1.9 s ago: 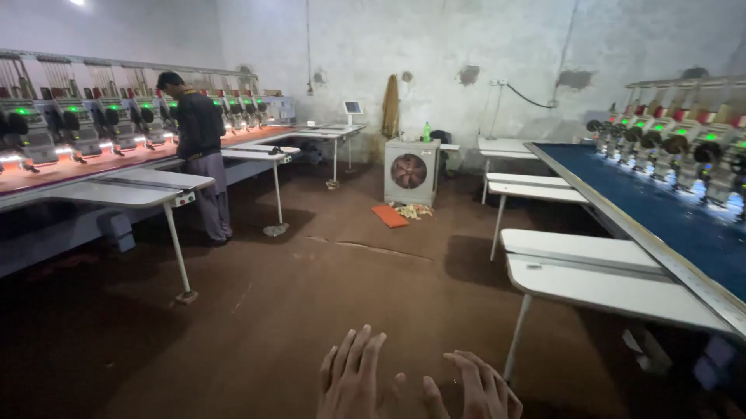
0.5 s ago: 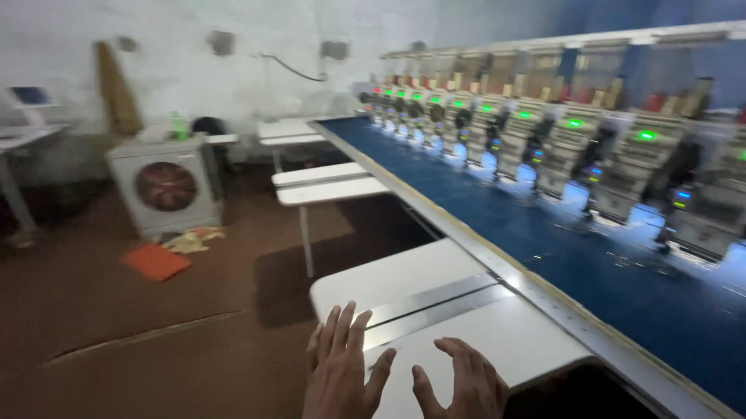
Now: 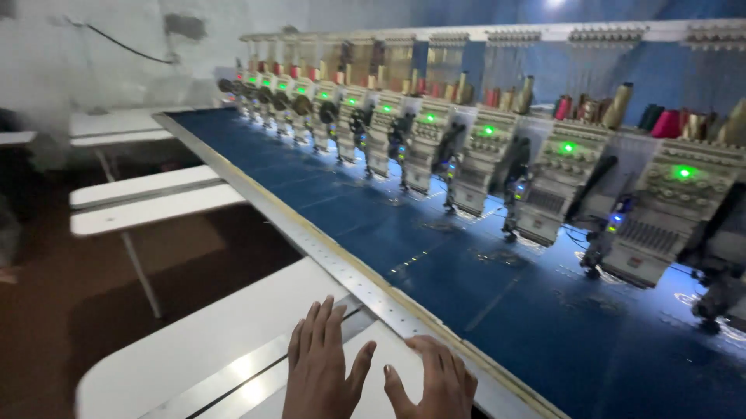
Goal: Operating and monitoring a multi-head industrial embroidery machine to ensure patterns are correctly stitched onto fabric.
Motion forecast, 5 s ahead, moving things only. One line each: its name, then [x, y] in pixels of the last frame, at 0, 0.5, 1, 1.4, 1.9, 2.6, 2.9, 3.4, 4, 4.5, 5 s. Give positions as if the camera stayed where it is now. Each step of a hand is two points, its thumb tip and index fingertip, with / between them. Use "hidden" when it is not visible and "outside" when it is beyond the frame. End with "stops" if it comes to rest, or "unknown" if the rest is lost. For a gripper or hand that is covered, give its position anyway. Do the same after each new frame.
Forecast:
left hand: [371, 342]/[344, 308] [476, 277]/[460, 264] [509, 304]/[505, 291] [507, 294]/[506, 296] [499, 290]/[502, 292] [502, 294]/[503, 298] [514, 285]/[514, 290] [595, 296]/[597, 295] [604, 286]/[601, 287] [603, 286]/[598, 279] [601, 285]/[596, 279]
right hand: [388, 365]/[406, 344] [502, 292]/[511, 287] [524, 310]/[524, 303] [518, 294]/[517, 293] [524, 286]/[520, 288] [527, 288]/[524, 291] [564, 302]/[572, 297] [621, 315]/[619, 304] [617, 304]/[617, 295] [609, 288]/[605, 277] [611, 270]/[610, 273]

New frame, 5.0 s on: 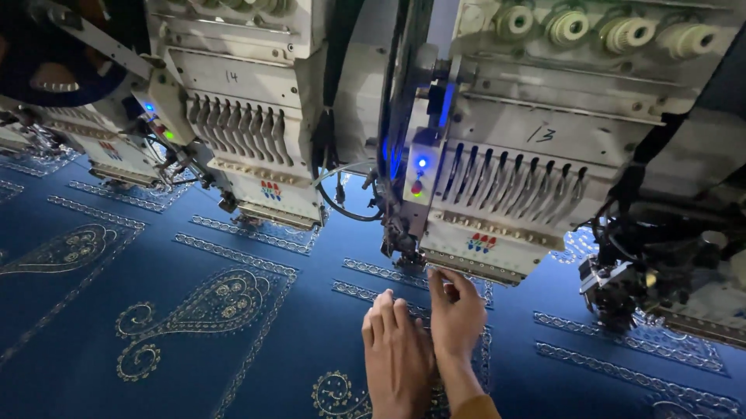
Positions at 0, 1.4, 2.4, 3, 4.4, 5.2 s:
thin gold embroidery thread: [432, 269] [420, 278] [428, 274] [441, 285] [448, 286] [442, 285]
left hand: [417, 324]/[406, 305] [407, 307]/[402, 299] [410, 302]/[401, 292] [434, 268]/[438, 276] [449, 288]/[447, 297] [446, 291]/[440, 305]
right hand: [432, 272]/[433, 272] [431, 280]/[422, 282] [437, 269]/[425, 280] [454, 325]/[452, 335] [460, 295]/[452, 260] [449, 265]/[446, 270]

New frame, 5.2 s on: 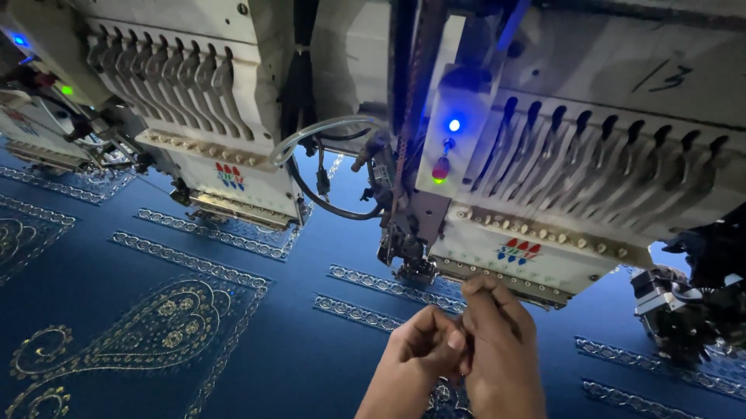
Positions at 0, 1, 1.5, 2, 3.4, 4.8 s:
thin gold embroidery thread: [459, 317] [418, 328] hidden hidden hidden hidden
thin gold embroidery thread: hidden [202, 223] [249, 250] [318, 267] [330, 284] [413, 303]
left hand: [465, 326]/[456, 346] [197, 230]/[209, 227] [245, 258]/[252, 253] [320, 271]/[330, 275] [326, 284]/[327, 278] [409, 304]/[419, 304]
right hand: [468, 287]/[464, 294] [416, 341]/[406, 348] unknown

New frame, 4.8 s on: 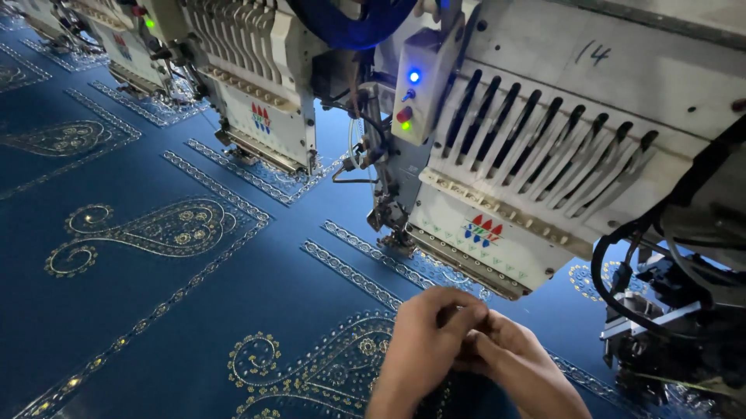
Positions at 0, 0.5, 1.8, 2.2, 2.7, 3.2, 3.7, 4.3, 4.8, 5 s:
thin gold embroidery thread: [476, 310] [439, 292] [463, 295] [460, 293] [474, 294] [486, 297] [493, 301] [490, 310] stops
left hand: [476, 307]/[483, 311] [425, 276]/[431, 288] [438, 281]/[443, 298] [438, 281]/[443, 297] [443, 283]/[447, 302] [461, 290]/[459, 311] [473, 306]/[472, 319] [473, 311]/[472, 322] stops
right hand: [461, 321]/[445, 311] [477, 317]/[462, 320] [513, 315]/[500, 328] [503, 308]/[498, 313] [507, 302]/[500, 315] [507, 307]/[502, 315] [510, 310]/[501, 325] [505, 311]/[496, 324] stops

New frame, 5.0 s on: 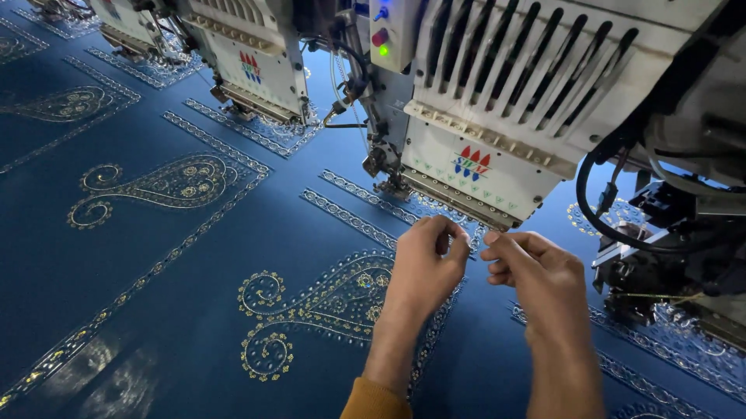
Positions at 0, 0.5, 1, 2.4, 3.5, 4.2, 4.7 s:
right hand: [489, 233]/[484, 248] [505, 238]/[499, 243] [517, 229]/[518, 236] [493, 236]/[492, 244] [491, 236]/[489, 247] [490, 235]/[492, 249] [502, 239]/[499, 257]

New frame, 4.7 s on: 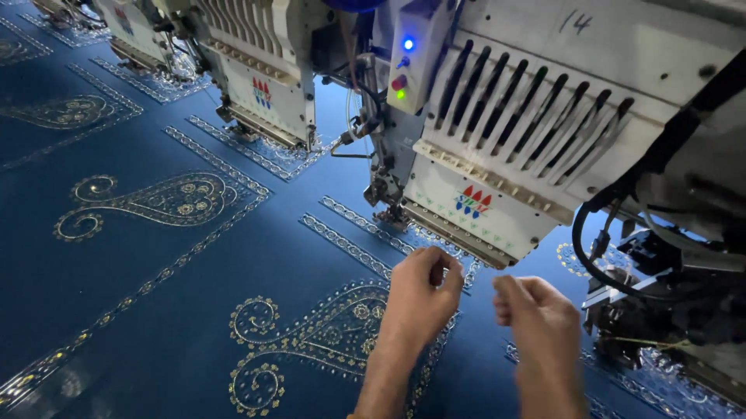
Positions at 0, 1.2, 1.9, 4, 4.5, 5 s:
right hand: [497, 280]/[494, 299] [494, 263]/[495, 280] [500, 273]/[502, 275] unknown

